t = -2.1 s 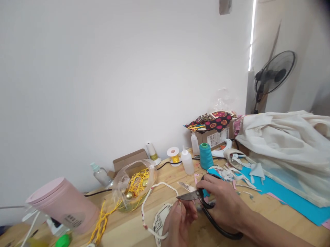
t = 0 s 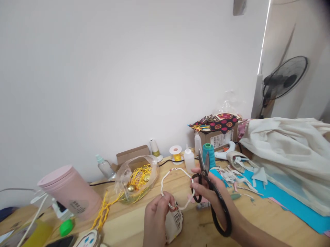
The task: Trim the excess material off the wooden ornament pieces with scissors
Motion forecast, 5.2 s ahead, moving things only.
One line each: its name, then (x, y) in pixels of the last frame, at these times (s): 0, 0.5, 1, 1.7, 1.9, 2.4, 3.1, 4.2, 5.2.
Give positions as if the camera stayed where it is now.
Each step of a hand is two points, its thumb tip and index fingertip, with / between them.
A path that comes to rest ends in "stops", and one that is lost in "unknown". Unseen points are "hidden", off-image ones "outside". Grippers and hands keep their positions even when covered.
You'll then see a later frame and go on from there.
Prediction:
black-handled scissors: (210, 189) (211, 191) (198, 192) (203, 186) (199, 196) (203, 189) (200, 199) (203, 191) (204, 203)
patterned ornament with white cord loop: (173, 220) (163, 215) (162, 213) (171, 216) (173, 217) (161, 212) (154, 210) (155, 209) (153, 214)
left hand: (169, 193)/(173, 208) (188, 200)/(188, 206) (177, 192)/(185, 200) unknown
right hand: (192, 182)/(192, 171) (191, 189)/(191, 177) (196, 193)/(191, 183) (203, 185)/(197, 174) (197, 196)/(192, 190) (202, 187)/(195, 181) (196, 198)/(195, 196) (201, 193)/(197, 189) (190, 200)/(184, 190)

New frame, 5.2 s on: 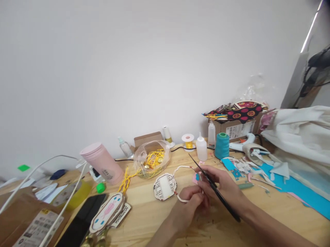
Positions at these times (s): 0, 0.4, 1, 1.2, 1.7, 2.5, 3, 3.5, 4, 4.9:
black-handled scissors: (212, 185) (207, 181) (206, 183) (206, 183) (206, 181) (206, 181) (207, 181) (206, 181) (209, 176) (212, 179)
left hand: (203, 192)/(209, 207) (184, 177)/(185, 187) (184, 177)/(185, 190) (184, 177)/(188, 189) (186, 176)/(197, 185) (185, 175)/(191, 186) (187, 175)/(192, 188) (187, 176)/(193, 189) (194, 184)/(202, 199) (190, 179)/(195, 196)
right hand: (200, 181)/(194, 172) (202, 181)/(200, 174) (203, 181)/(199, 176) (205, 183)/(199, 179) (206, 180)/(200, 173) (206, 178)/(201, 173) (208, 179)/(202, 174) (204, 178)/(202, 174) (206, 171)/(202, 169) (203, 179)/(199, 171)

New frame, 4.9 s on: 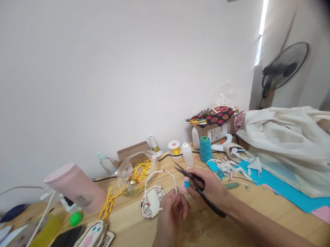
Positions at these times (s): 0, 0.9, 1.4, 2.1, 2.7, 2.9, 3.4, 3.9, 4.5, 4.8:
black-handled scissors: (198, 185) (194, 191) (194, 190) (194, 191) (195, 189) (193, 189) (196, 170) (192, 188) (194, 188) (194, 186)
left hand: (177, 189)/(182, 208) (169, 187)/(174, 198) (172, 188)/(179, 199) (173, 187)/(179, 198) (175, 188)/(187, 202) (168, 186)/(177, 194) (159, 185)/(163, 198) (168, 186)/(172, 200) (171, 188)/(178, 204) (173, 187)/(180, 196)
right hand: (190, 187)/(185, 179) (195, 190)/(189, 185) (193, 188)/(188, 182) (196, 190)/(189, 185) (193, 188)/(188, 186) (193, 188)/(188, 183) (194, 169)/(189, 161) (191, 186)/(188, 181) (191, 186)/(190, 182) (195, 184)/(190, 180)

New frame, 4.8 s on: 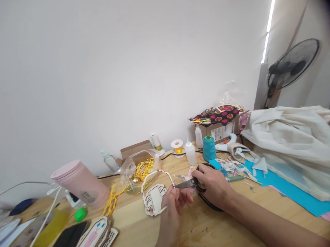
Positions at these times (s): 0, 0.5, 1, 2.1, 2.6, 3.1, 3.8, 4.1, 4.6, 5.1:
black-handled scissors: (197, 185) (199, 183) (199, 184) (201, 182) (198, 187) (198, 186) (201, 179) (208, 177) (207, 181) (207, 181)
left hand: (176, 186)/(184, 196) (178, 186)/(186, 201) (178, 187)/(186, 202) (176, 186)/(184, 204) (179, 186)/(186, 205) (178, 188)/(187, 209) (189, 198)/(201, 222) (193, 200)/(203, 230) (194, 191)/(198, 197) (215, 217)/(213, 233)
right hand: (198, 183)/(193, 179) (200, 183)/(193, 178) (201, 182)/(195, 179) (200, 180)/(195, 178) (197, 183)/(194, 180) (199, 181)/(194, 179) (197, 175)/(194, 173) (190, 181)/(187, 172) stops

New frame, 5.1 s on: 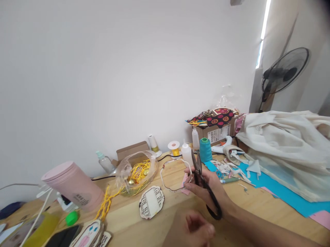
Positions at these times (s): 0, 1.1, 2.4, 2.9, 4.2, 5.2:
black-handled scissors: (202, 183) (201, 182) (192, 187) stops
left hand: (210, 219)/(208, 235) (188, 211)/(196, 207) (171, 187)/(174, 201) (172, 186)/(179, 198) (174, 188)/(181, 200) (177, 188)/(184, 200)
right hand: (185, 184)/(185, 173) (185, 185)/(185, 176) (194, 189)/(187, 182) (193, 186)/(188, 181) (194, 186)/(188, 182) (196, 185)/(189, 181)

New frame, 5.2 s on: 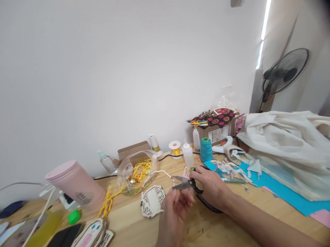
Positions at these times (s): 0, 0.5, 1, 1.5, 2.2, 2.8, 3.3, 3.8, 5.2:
black-handled scissors: (195, 187) (196, 183) (199, 179) (204, 182) (193, 185) (194, 183) (193, 187) (199, 175) (196, 186)
left hand: (179, 187)/(186, 199) (179, 186)/(185, 199) (179, 190)/(185, 204) (191, 198)/(192, 216) (170, 185)/(179, 199) (174, 185)/(182, 195) (176, 187)/(185, 197) (180, 189)/(188, 202) (178, 189)/(185, 204)
right hand: (197, 184)/(190, 180) (199, 183)/(190, 178) (198, 178)/(192, 175) (188, 185)/(184, 175) (194, 187)/(187, 178) (196, 180)/(192, 174) (195, 187)/(189, 182) (201, 176)/(196, 170) (198, 184)/(192, 180)

